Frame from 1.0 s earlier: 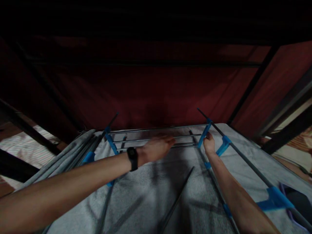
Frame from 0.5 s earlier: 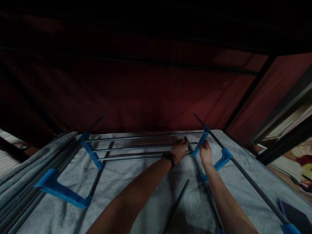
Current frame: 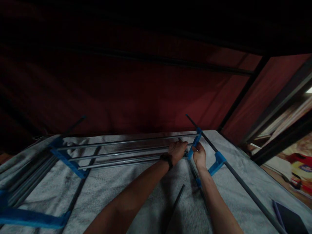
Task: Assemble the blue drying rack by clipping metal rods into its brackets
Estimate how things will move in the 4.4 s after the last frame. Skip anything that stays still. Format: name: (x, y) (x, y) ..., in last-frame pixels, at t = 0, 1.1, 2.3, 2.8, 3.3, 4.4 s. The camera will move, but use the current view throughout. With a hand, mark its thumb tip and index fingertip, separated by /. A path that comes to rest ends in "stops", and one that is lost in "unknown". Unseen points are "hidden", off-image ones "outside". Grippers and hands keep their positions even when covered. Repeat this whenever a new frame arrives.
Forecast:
drying rack frame with blue brackets: (144, 150) (141, 150) (137, 151) (137, 150) (136, 151) (134, 149)

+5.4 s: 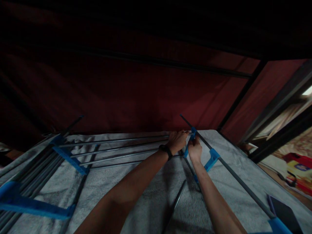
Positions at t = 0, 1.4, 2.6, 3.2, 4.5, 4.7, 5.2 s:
drying rack frame with blue brackets: (138, 146) (134, 148) (134, 148) (135, 150) stops
left hand: (183, 138)/(189, 135) (184, 143)/(186, 142) (186, 144)/(187, 145) (186, 143)/(186, 145) (174, 157)/(179, 152) (172, 155)/(177, 150) (180, 152)/(181, 150)
right hand: (191, 142)/(194, 135) (188, 145)/(188, 139) (189, 145)/(187, 142) (189, 145)/(187, 141) (187, 150)/(186, 148) stops

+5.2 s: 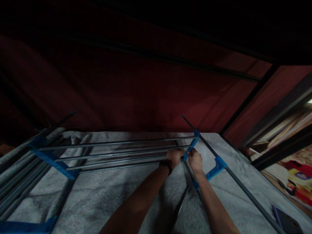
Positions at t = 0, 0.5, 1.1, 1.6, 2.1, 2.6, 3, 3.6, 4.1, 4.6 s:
left hand: (183, 155)/(184, 153) (187, 155)/(186, 156) (186, 154)/(185, 156) (185, 154)/(185, 155) (183, 153)/(185, 152) (186, 145)/(188, 140) (187, 143)/(187, 145) (187, 145)/(187, 145) stops

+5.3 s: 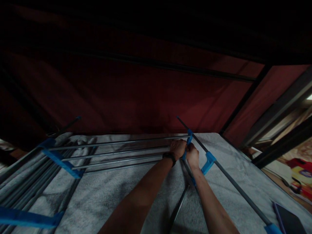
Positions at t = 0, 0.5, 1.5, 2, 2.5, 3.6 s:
left hand: (185, 146)/(185, 148) (183, 154)/(182, 156) (184, 146)/(185, 147) (183, 145)/(185, 147) (183, 145)/(185, 146) (169, 161)/(174, 157)

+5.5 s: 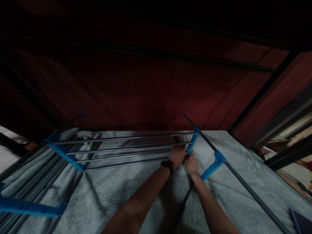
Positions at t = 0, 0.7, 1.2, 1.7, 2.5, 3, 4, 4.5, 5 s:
gray metal rod: (184, 208) (184, 208) (184, 208) (184, 208) (184, 208) (184, 208) (146, 226) outside outside
left hand: (186, 154)/(186, 148) (188, 146)/(191, 145) (190, 144)/(191, 146) (188, 143)/(191, 142) (184, 150)/(188, 142) (134, 212)/(140, 196) outside outside outside
right hand: (187, 157)/(188, 154) (193, 145)/(193, 137) (193, 145)/(193, 138) (192, 145)/(194, 137) (192, 146)/(193, 137) (185, 200)/(178, 186) (187, 233)/(180, 223) outside outside

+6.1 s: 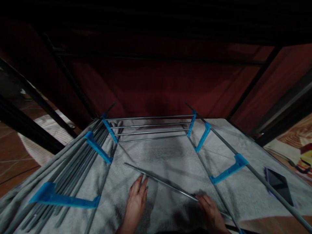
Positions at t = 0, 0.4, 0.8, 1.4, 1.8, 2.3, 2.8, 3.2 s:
gray metal rod: (171, 187) (163, 197) (150, 193) stops
left hand: (145, 190)/(148, 180) (139, 200)/(149, 189) (126, 179)/(125, 175) (107, 155)/(107, 157) (109, 155)/(109, 158) (109, 155)/(109, 155) (111, 157)/(100, 156) (109, 159)/(99, 158)
right hand: (200, 205)/(194, 200) (192, 208)/(188, 198) (207, 178)/(210, 171) (199, 152)/(203, 148) (198, 147)/(198, 146) (197, 146)/(197, 146) (187, 153)/(188, 149) (163, 148)/(159, 146)

